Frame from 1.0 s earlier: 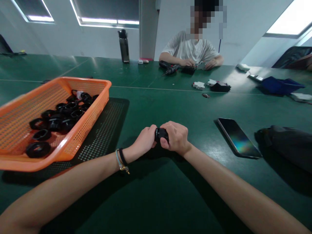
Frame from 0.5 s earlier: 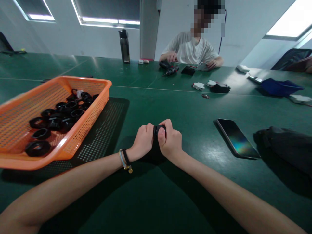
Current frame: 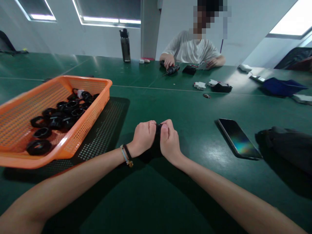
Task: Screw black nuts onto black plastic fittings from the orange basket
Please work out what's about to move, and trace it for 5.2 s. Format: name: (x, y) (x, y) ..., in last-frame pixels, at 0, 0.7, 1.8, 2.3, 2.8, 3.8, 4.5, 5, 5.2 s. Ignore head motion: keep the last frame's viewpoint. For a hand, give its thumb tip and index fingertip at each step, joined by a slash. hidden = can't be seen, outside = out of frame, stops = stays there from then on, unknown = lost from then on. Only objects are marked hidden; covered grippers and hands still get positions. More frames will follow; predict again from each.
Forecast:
black plastic fitting with nut: (158, 131) (161, 133) (158, 130) (159, 129) (162, 130) (160, 132) (161, 132) (162, 132) (163, 135)
left hand: (152, 122)/(154, 132) (155, 132)/(157, 134) (153, 122)/(155, 133) (154, 121)/(157, 131) (154, 124)/(156, 133) (155, 125)/(156, 133) (156, 123)/(156, 135) (158, 124)/(160, 133) (159, 125)/(159, 135)
right hand: (164, 123)/(161, 130) (157, 136)/(157, 131) (163, 124)/(161, 130) (164, 122)/(162, 127) (160, 133)/(159, 126) (164, 126)/(162, 130) (165, 125)/(161, 132) (160, 134)/(160, 129) (159, 141)/(159, 133)

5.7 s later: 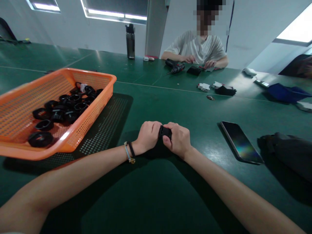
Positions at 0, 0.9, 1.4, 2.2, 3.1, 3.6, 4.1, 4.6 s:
left hand: (158, 125)/(162, 134) (157, 119)/(159, 131) (159, 119)/(160, 129) (159, 126)/(160, 127) (158, 119)/(159, 131) (160, 120)/(162, 130) (157, 132)/(161, 130) (158, 126)/(158, 130)
right hand: (162, 137)/(160, 130) (168, 122)/(165, 127) (169, 121)/(165, 125) (168, 129)/(164, 126) (172, 122)/(166, 127) (168, 125)/(165, 124) (168, 131)/(165, 125) (169, 124)/(166, 126)

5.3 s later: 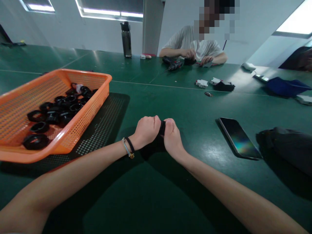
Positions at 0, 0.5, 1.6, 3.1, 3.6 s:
black plastic fitting with nut: (162, 127) (164, 125) (162, 127) (182, 105) (193, 105)
left hand: (156, 117)/(156, 129) (158, 123)/(160, 127) (155, 117)/(157, 131) (154, 111)/(159, 115) (158, 113)/(162, 118)
right hand: (167, 119)/(162, 126) (163, 125)/(161, 121) (168, 120)/(164, 126) (176, 107)/(182, 103) (187, 107)/(194, 99)

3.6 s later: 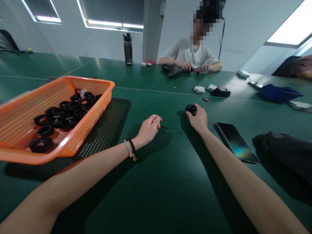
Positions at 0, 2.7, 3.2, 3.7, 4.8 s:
black threaded plastic fitting: hidden hidden hidden (108, 92) (158, 141)
right hand: (186, 112)/(192, 104) (161, 128)/(156, 128) stops

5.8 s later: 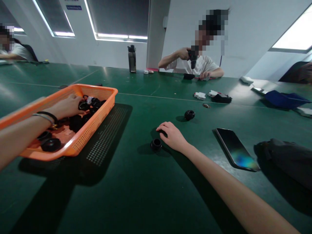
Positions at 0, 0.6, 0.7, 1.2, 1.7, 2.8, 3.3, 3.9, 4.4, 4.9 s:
black threaded plastic fitting: (156, 145) (156, 145) (156, 145) (156, 145) (156, 145) (158, 126) (158, 132) (154, 135) stops
black plastic nut: (84, 105) (80, 105) (77, 98) (141, 142) (142, 141) (145, 126) (151, 132) (148, 135) stops
left hand: (87, 109)/(84, 103) (85, 109)/(82, 110) (83, 101)/(81, 99) (140, 149)/(147, 144) (142, 145)/(145, 129) (149, 131)/(148, 116) (152, 139)/(151, 128) (149, 143)/(150, 131) stops
right hand: (160, 133)/(156, 132) (161, 133)/(156, 132) (161, 133)/(156, 132) (162, 132)/(156, 133) (165, 138)/(159, 134) (156, 131)/(158, 123) (154, 139)/(155, 128) (154, 142)/(154, 134) stops

